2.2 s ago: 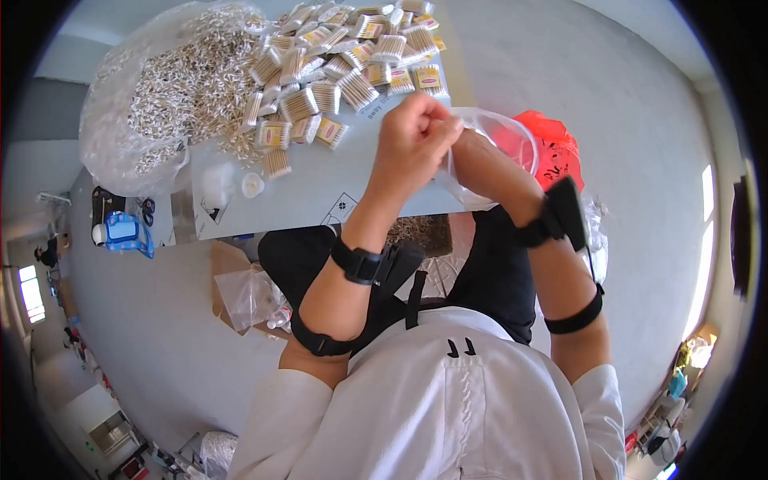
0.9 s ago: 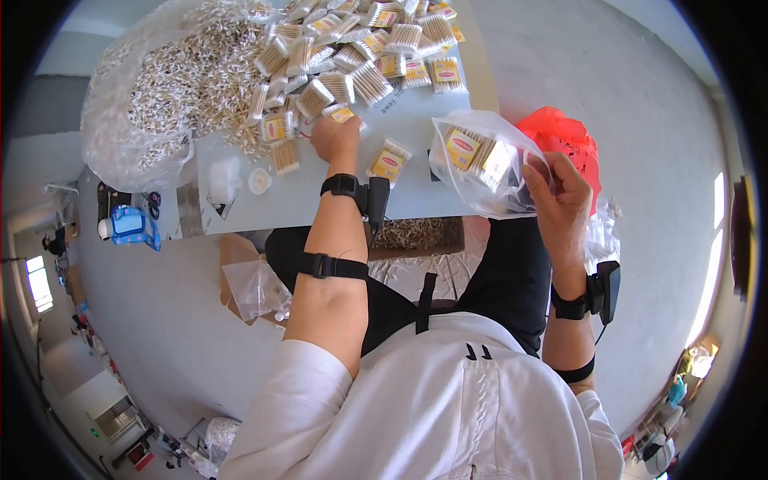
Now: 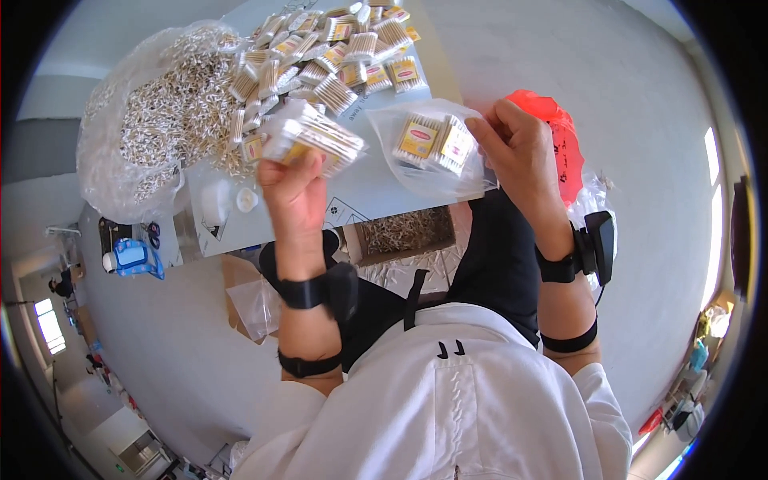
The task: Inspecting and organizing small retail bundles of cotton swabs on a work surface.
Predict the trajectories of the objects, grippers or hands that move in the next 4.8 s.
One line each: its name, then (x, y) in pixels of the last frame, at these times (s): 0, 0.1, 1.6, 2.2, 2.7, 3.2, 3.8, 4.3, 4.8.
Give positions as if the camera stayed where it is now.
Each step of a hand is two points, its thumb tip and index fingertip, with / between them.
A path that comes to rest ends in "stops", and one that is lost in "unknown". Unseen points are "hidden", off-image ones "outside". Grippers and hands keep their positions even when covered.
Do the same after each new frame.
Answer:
clear zip bag of cotton swab packs: (432, 146) (452, 150) (432, 144) (421, 144) (442, 131) (466, 143) (440, 130) (444, 165) (442, 159)
yellow-label cotton swab pack: (310, 146) (391, 150) (417, 136) hidden hidden hidden hidden hidden hidden
yellow-label cotton swab pack: (317, 128) (396, 126) hidden hidden hidden hidden hidden hidden hidden
left hand: (326, 151)/(307, 124) (416, 168)/(397, 110) (412, 125)/(400, 128) (371, 122)/(355, 114) (397, 109)/(384, 111) (425, 98)/(427, 78) (366, 84)/(379, 92) (429, 187)/(419, 106) (445, 161)/(442, 131)
right hand: (471, 123)/(486, 135) (471, 117)/(485, 134) (447, 172)/(462, 119) (450, 170)/(461, 118) (435, 142)/(417, 124) (419, 143)/(411, 120) (508, 142)/(511, 132) (485, 176)/(495, 105) (462, 151)/(453, 148)

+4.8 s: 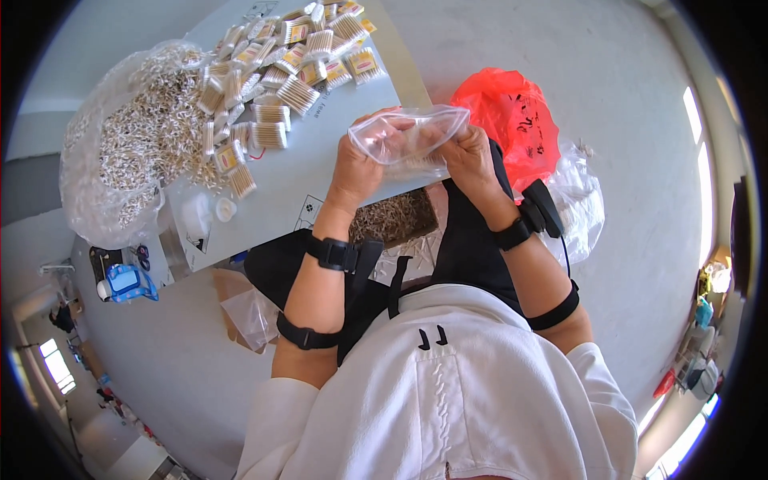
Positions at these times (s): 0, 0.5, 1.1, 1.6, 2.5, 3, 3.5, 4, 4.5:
clear zip bag of cotton swab packs: (408, 142) (411, 164) (387, 148) (385, 145) (399, 145) (400, 146) (404, 143) (409, 139) (393, 146)
left hand: (411, 142)/(405, 114) (402, 125)/(395, 124) (351, 162)/(347, 161) (366, 159)/(358, 156) (389, 166)/(383, 154) (404, 165)/(389, 152) (406, 156)/(393, 157) (400, 163)/(390, 164) (381, 155)/(359, 139)
right hand: (426, 131)/(419, 129) (364, 97)/(370, 109) (360, 170)/(352, 130) (376, 144)/(376, 105) (419, 175)/(384, 105) (420, 177)/(391, 113) (417, 164)/(395, 111) (421, 138)/(430, 89) (423, 178)/(382, 113)

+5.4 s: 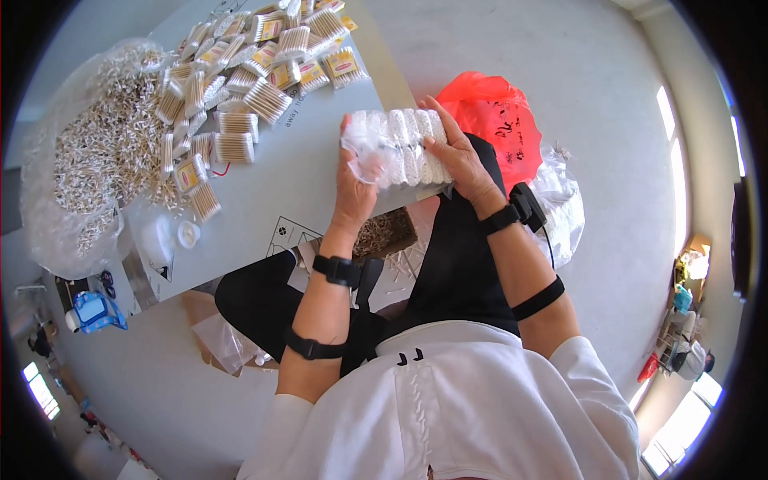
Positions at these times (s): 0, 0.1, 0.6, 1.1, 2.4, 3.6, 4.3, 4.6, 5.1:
clear zip bag of cotton swab packs: (394, 148) (393, 149) (388, 150) (384, 151) (390, 155) (388, 151) (375, 149) (394, 158) (391, 172)
left hand: (377, 155)/(342, 120) (383, 163)/(350, 123) (374, 166)/(345, 131) (368, 170)/(356, 152) (356, 164)/(361, 148) (359, 159)/(344, 138) (357, 133)/(351, 129) (392, 162)/(383, 165) (400, 181)/(354, 126)
right hand: (422, 138)/(426, 100) (424, 134)/(426, 100) (394, 140)/(425, 97) (393, 148)/(428, 94) (446, 120)/(434, 102) (366, 179)/(358, 131) (409, 165)/(415, 126) (426, 181)/(411, 106) (385, 176)/(362, 108)

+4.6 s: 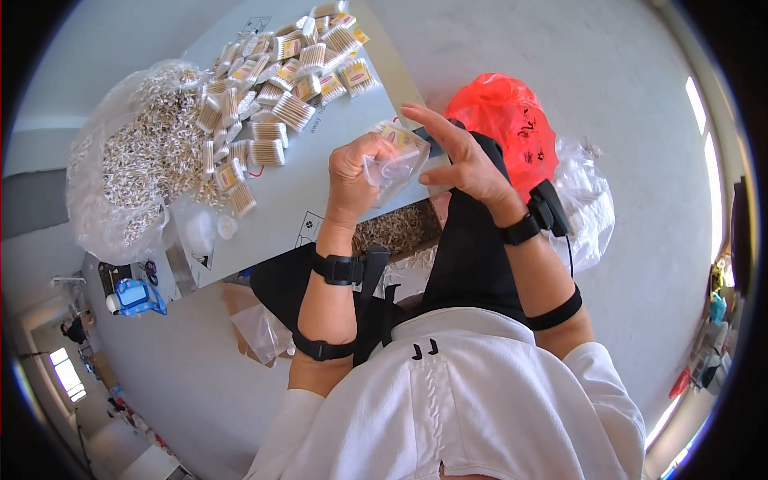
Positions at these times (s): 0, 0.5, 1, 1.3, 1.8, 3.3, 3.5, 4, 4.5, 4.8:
clear zip bag of cotton swab packs: (396, 156) (394, 169) (390, 177) (383, 164) (385, 161) (372, 155) (371, 154) (376, 150) (366, 162) (379, 156)
left hand: (395, 160)/(386, 163) (404, 176)/(357, 130) (400, 190)/(357, 143) (400, 193)/(360, 143) (405, 195)/(358, 143) (364, 165)/(355, 142) (363, 161)/(355, 140) (370, 145)/(361, 139) (359, 174)/(326, 135) (365, 192)/(357, 162)
right hand: (428, 176)/(411, 108) (392, 172)/(364, 114) (399, 184)/(373, 132) (389, 170)/(370, 138) (399, 162)/(384, 126) (387, 189)/(377, 126) (384, 168)/(370, 128) (374, 142)/(378, 133) (378, 135)/(380, 104) (387, 116)/(400, 116)

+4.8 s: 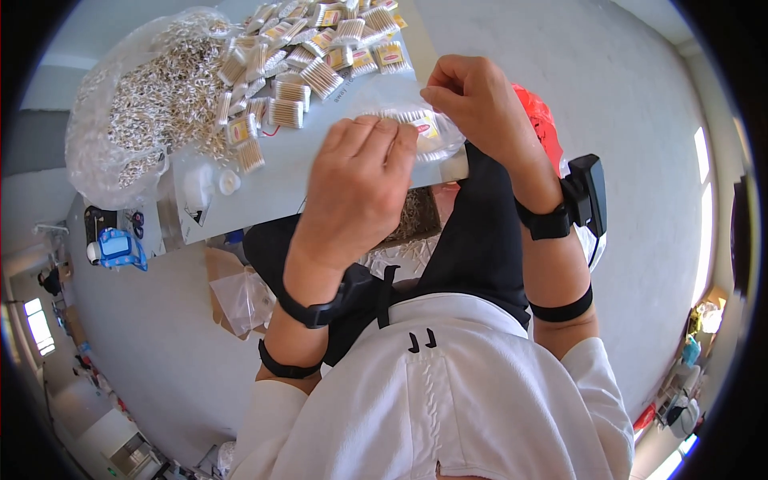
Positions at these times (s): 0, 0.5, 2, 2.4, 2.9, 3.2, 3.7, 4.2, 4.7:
clear zip bag of cotton swab packs: (414, 126) (410, 124) (396, 144) (387, 146) (389, 144) (404, 134) (404, 135) (421, 132) (428, 129)
left hand: (396, 157)/(397, 125) (388, 156)/(385, 147) (381, 159)/(399, 129) (397, 152)/(386, 141) (406, 141)/(382, 145) (397, 149)/(389, 144) (372, 159)/(369, 147) (387, 137)/(382, 129) (386, 152)/(375, 144)
right hand: (426, 92)/(437, 95) (444, 89)/(450, 91) (412, 160)/(417, 113) (415, 159)/(412, 115) (401, 193)/(432, 122) (381, 159)/(399, 131) (359, 139)/(376, 130) (389, 122)/(410, 124) (380, 124)/(400, 128)

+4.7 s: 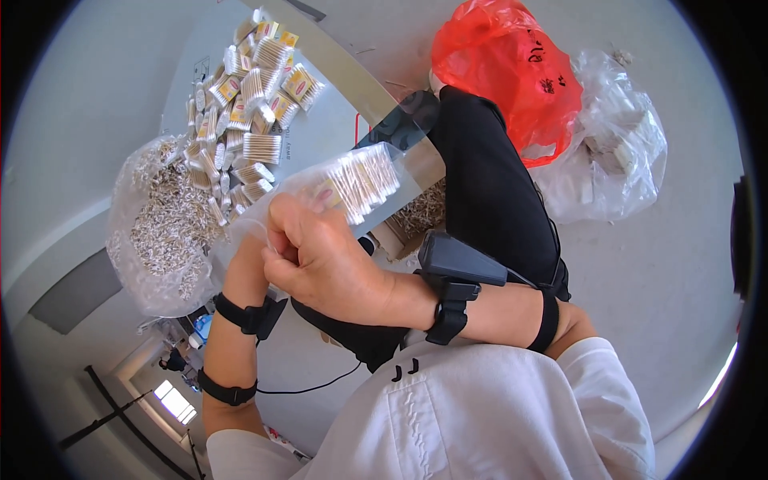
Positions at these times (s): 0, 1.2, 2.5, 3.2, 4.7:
clear zip bag of cotton swab packs: (334, 194) (316, 215) (310, 212) (311, 213) hidden
yellow-label cotton swab pack: (232, 230) (232, 230) (242, 221) (308, 199) (308, 199)
wrapped cotton swab pack: (254, 174) (254, 174) (254, 174) (264, 183) (286, 195)
left hand: (305, 248)/(293, 247) (332, 217)/(320, 206) (245, 221)/(243, 211) (284, 171)/(279, 187) (295, 198)/(286, 204)
right hand: (269, 251)/(286, 242) (311, 221)/(328, 218) (324, 182)/(346, 188) (325, 185)/(350, 190) unknown

